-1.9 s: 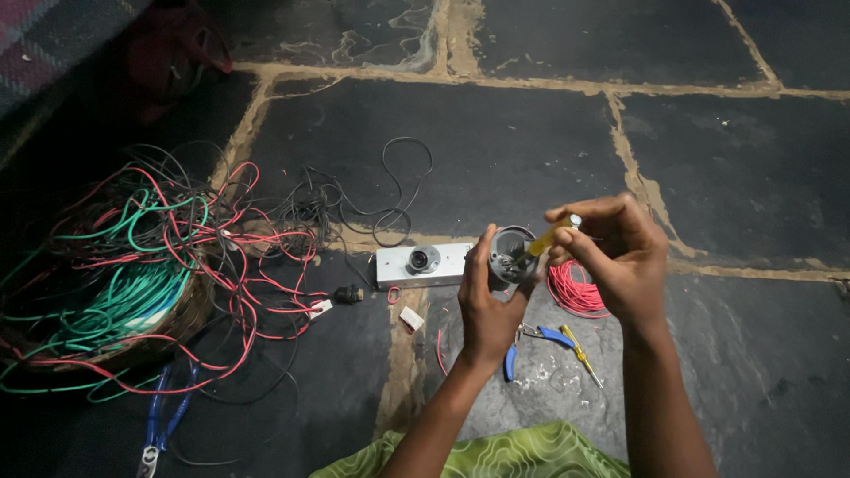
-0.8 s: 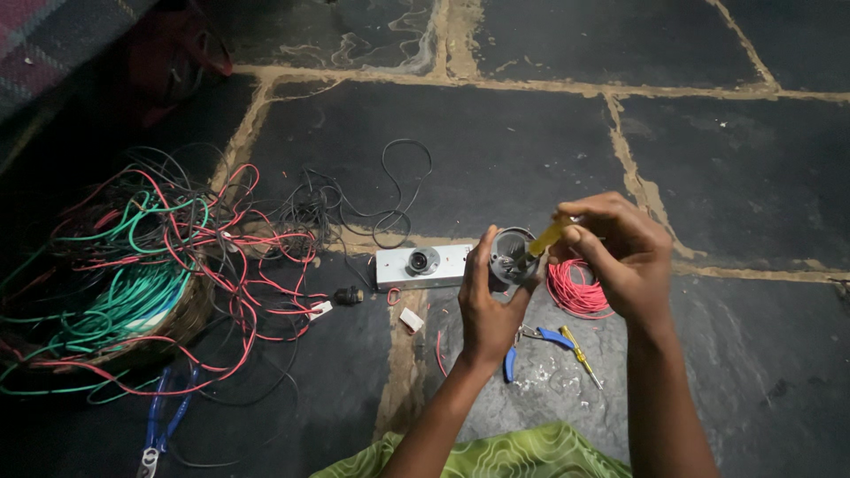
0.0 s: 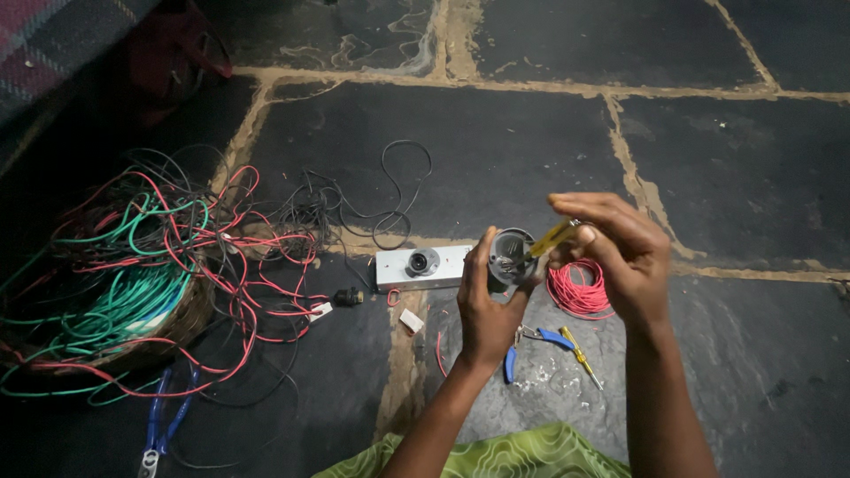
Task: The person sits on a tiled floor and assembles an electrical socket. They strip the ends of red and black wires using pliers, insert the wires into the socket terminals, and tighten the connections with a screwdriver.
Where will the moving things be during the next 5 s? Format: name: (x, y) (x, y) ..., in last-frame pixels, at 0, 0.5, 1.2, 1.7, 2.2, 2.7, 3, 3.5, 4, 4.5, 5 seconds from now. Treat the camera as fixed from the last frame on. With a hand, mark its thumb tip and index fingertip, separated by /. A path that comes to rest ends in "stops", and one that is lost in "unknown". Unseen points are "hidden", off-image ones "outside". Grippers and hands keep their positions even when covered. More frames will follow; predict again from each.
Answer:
yellow-handled screwdriver: (549, 240) (551, 239) (551, 235) (552, 235) (551, 237) (554, 236) (553, 241) (552, 243) (555, 245) (643, 219) hidden
right hand: (579, 228)/(565, 205) (580, 227)/(568, 205) (581, 223)/(574, 202) (582, 223)/(573, 203) (581, 229)/(579, 210) (585, 228)/(571, 204) (577, 227)/(571, 206) (573, 226)/(571, 207) (570, 233)/(586, 218) (688, 187)/(687, 190) (517, 273)/(519, 260)

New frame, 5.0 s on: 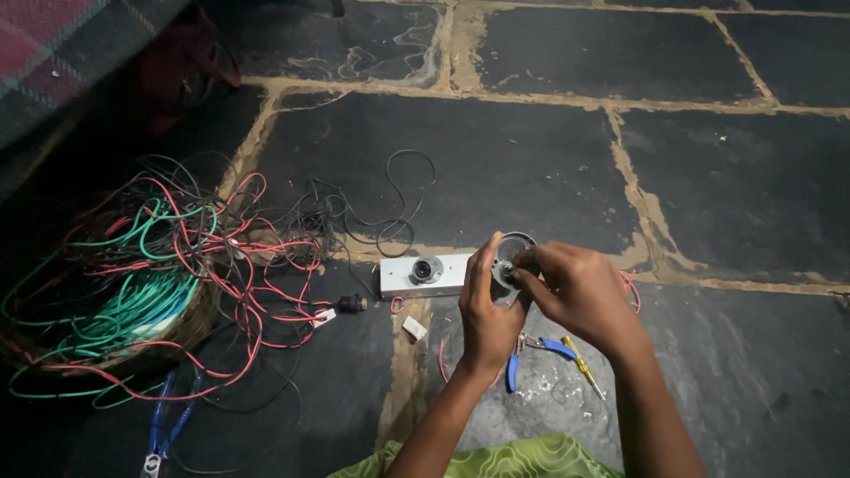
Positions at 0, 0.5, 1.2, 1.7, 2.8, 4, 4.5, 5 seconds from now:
round grey socket housing: (511, 259) (510, 259) (511, 258) (501, 259) (415, 236) (451, 246) (486, 254) (491, 254)
yellow-handled screwdriver: hidden hidden hidden (600, 241) hidden (554, 241) (533, 266) (535, 266)
left hand: (531, 288)/(495, 235) (530, 287)/(494, 236) (528, 286)/(495, 235) (525, 279)/(481, 230) (444, 249)/(390, 216) (477, 264)/(430, 222) (503, 277)/(467, 232) (503, 277)/(473, 231)
right hand: (519, 278)/(521, 266) (516, 278)/(521, 269) (515, 278)/(518, 269) (566, 235)/(564, 231) (467, 265)/(470, 261) (518, 237)/(517, 235) (495, 267)/(493, 252) (494, 270)/(494, 254)

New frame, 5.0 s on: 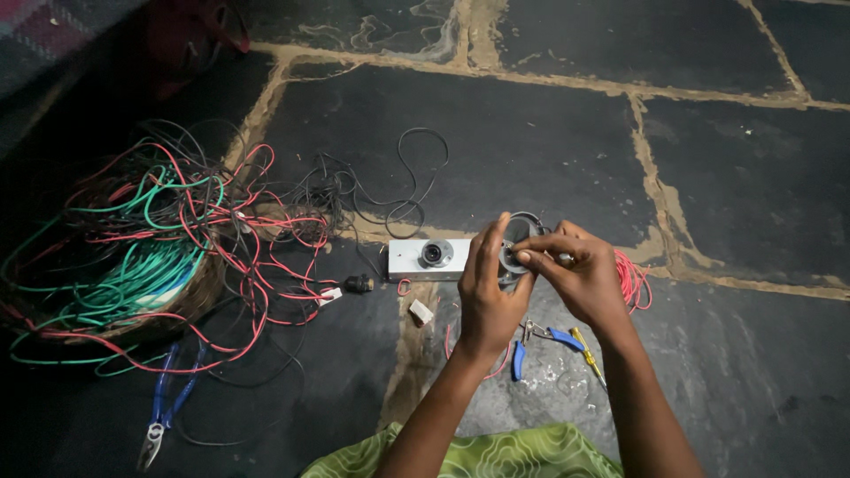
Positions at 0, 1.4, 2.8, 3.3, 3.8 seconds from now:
yellow-handled screwdriver: (564, 258) hidden (662, 239) (598, 237) (598, 236)
left hand: (529, 266)/(504, 217) (530, 267)/(505, 214) (546, 269)/(495, 215) stops
right hand: (520, 259)/(521, 243) (526, 265)/(529, 255) (692, 238)/(687, 213) (621, 227)/(633, 208) (621, 218)/(641, 214)

